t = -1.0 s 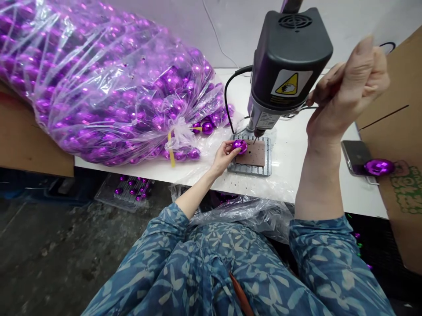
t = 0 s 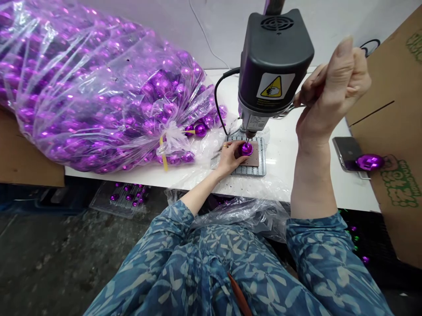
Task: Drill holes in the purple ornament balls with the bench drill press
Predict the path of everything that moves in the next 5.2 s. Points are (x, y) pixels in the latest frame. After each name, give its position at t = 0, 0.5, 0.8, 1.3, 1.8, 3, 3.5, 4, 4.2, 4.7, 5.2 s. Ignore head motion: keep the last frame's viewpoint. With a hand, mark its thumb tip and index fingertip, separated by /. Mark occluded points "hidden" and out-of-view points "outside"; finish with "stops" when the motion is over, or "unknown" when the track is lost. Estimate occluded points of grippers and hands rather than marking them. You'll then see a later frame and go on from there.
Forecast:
shiny purple ornament ball: (246, 148) (246, 148) (246, 149) (246, 149) (246, 149) (221, 193) hidden hidden hidden hidden hidden
shiny purple ornament ball: (200, 129) (200, 129) (200, 129) (200, 129) (200, 129) (200, 129) (200, 129) (200, 129) (200, 129) (203, 124) (216, 143)
drill press feed lever: (305, 99) (303, 99) (296, 111) (291, 119) (289, 122) (302, 106) (301, 105) (300, 104) stops
left hand: (249, 157)/(244, 144) (252, 155)/(246, 144) (253, 156)/(246, 145) (252, 156)/(246, 144) (252, 156)/(244, 144) (229, 199)/(222, 187) (230, 210)/(236, 206) (252, 222)/(249, 223) (213, 137)/(218, 137) (207, 126)/(204, 117) (211, 135)/(216, 136)
right hand: (361, 45)/(330, 85) (364, 43)/(329, 85) (335, 77)/(313, 116) (316, 108)/(309, 133) (301, 129)/(299, 144) (341, 28)/(321, 67) unknown

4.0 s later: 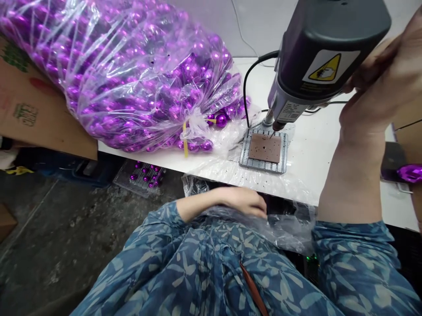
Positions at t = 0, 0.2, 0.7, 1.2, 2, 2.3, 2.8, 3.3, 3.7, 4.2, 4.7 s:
shiny purple ornament ball: (222, 118) (222, 118) (227, 114) (239, 134) (258, 138) (261, 139) (266, 143) stops
drill press feed lever: (352, 94) (351, 94) (355, 88) (355, 91) (359, 91) (359, 91) (361, 91) (359, 90) (359, 91) (337, 109) (330, 114)
left hand: (267, 217)/(262, 218) (236, 128)/(240, 129) (230, 117)/(228, 108) (235, 126)/(238, 128) (260, 140)/(252, 134) (264, 142)/(257, 134) (267, 151)/(262, 138) (271, 153)/(268, 138) stops

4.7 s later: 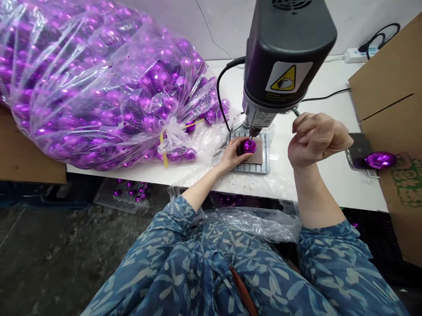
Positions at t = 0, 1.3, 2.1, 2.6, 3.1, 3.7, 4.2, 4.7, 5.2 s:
shiny purple ornament ball: (250, 146) (221, 206) hidden hidden hidden hidden hidden hidden hidden
shiny purple ornament ball: hidden hidden (219, 114) (205, 124) (232, 145) (241, 141) (246, 142) (249, 145) (249, 146)
drill press feed lever: (299, 117) (315, 91) (318, 87) (317, 89) (318, 92) stops
left hand: (253, 154)/(250, 140) (229, 208)/(227, 192) (220, 120)/(218, 106) (196, 112)/(203, 113) (230, 144)/(230, 137) (245, 145)/(240, 136) (249, 149)/(246, 136) (251, 152)/(250, 138) (252, 155)/(251, 139)
right hand: (326, 125)/(303, 138) outside/(340, 70) outside/(348, 69) outside/(346, 68) (396, 7)/(341, 66) (404, 14)/(343, 69) (408, 13)/(344, 68) (403, 15)/(344, 69) (402, 8)/(348, 65)

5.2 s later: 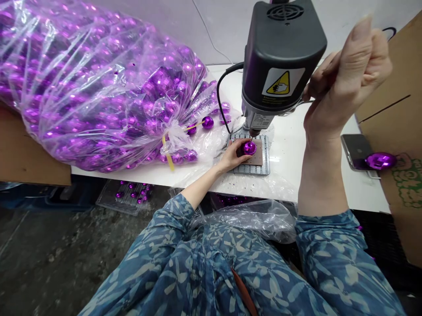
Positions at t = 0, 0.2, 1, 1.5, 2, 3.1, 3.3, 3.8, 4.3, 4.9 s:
shiny purple ornament ball: (208, 123) (208, 123) (208, 123) (208, 123) (208, 123) (205, 122) (207, 119) (210, 133) (238, 143) (248, 147)
drill press feed lever: (313, 96) (312, 95) (299, 117) (296, 120) (295, 121) (312, 94) (312, 92) (312, 94) (313, 98) (313, 98)
left hand: (252, 156)/(251, 140) (252, 155)/(251, 140) (252, 156)/(250, 141) (252, 156)/(250, 141) (252, 156)/(250, 142) (211, 129)/(211, 124) (213, 127)/(211, 116) (206, 124)/(208, 123) (240, 144)/(236, 136) (250, 154)/(246, 140)
right hand: (381, 21)/(340, 70) (382, 28)/(342, 75) (333, 108)/(318, 133) (315, 133)/(296, 139) (312, 133)/(297, 140) (358, 0)/(341, 70) (361, 2)/(336, 70) (367, 11)/(342, 70) (372, 23)/(344, 67) (368, 27)/(337, 70)

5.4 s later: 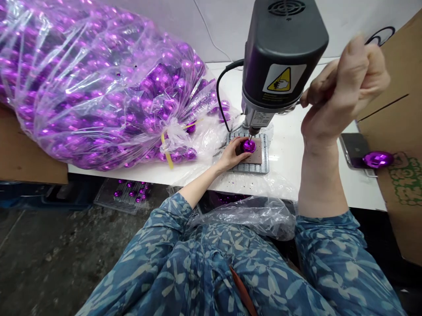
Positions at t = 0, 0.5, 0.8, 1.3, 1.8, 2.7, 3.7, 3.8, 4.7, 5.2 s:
shiny purple ornament ball: (249, 146) (248, 145) (249, 145) (249, 146) (238, 153) hidden hidden hidden hidden hidden
shiny purple ornament ball: hidden hidden hidden hidden hidden hidden (211, 142) (218, 148) (234, 142) (235, 139)
drill press feed lever: (310, 100) (299, 112) (297, 115) (294, 118) (311, 94) (314, 88) (313, 91) stops
left hand: (252, 154)/(249, 140) (253, 153)/(249, 140) (253, 154)/(249, 140) (252, 154)/(249, 141) (241, 161)/(239, 148) (213, 127)/(216, 122) (202, 129)/(212, 127) (210, 136)/(221, 135) (236, 139)/(232, 137) (238, 140)/(233, 136)
right hand: (374, 39)/(339, 85) (330, 103)/(317, 131) (323, 116)/(310, 134) (307, 134)/(297, 145) (362, 6)/(341, 60) (360, 5)/(330, 69) (359, 4)/(331, 69) (360, 7)/(335, 63) (381, 10)/(339, 61) (377, 10)/(339, 59)

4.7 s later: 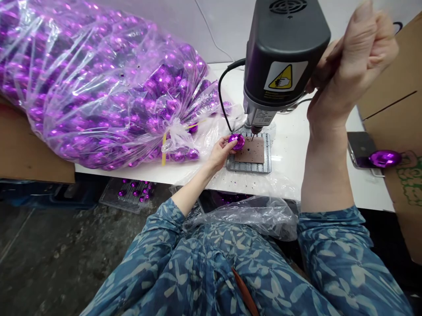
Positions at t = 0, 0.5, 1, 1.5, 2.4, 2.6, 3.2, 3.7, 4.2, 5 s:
shiny purple ornament ball: (236, 142) (237, 139) (231, 153) (228, 157) (237, 142) (236, 140) (235, 145) (233, 149) (232, 144) (237, 142)
drill press feed lever: (315, 92) (315, 92) (314, 97) (314, 99) (317, 84) (319, 84) (321, 87) (316, 98) (317, 88) (316, 93)
left hand: (238, 139)/(234, 136) (240, 140)/(235, 135) (231, 153)/(228, 144) (230, 157)/(224, 148) (239, 141)/(235, 135) (236, 137)/(233, 135) (235, 143)/(233, 137) (234, 148)/(230, 141) (233, 143)/(230, 136) (239, 141)/(234, 134)
right hand: (383, 5)/(341, 58) (380, 6)/(341, 56) outside/(320, 62) outside/(317, 71) outside/(338, 58) outside/(339, 60) outside/(334, 60) outside/(319, 69) outside/(327, 61) outside/(334, 61)

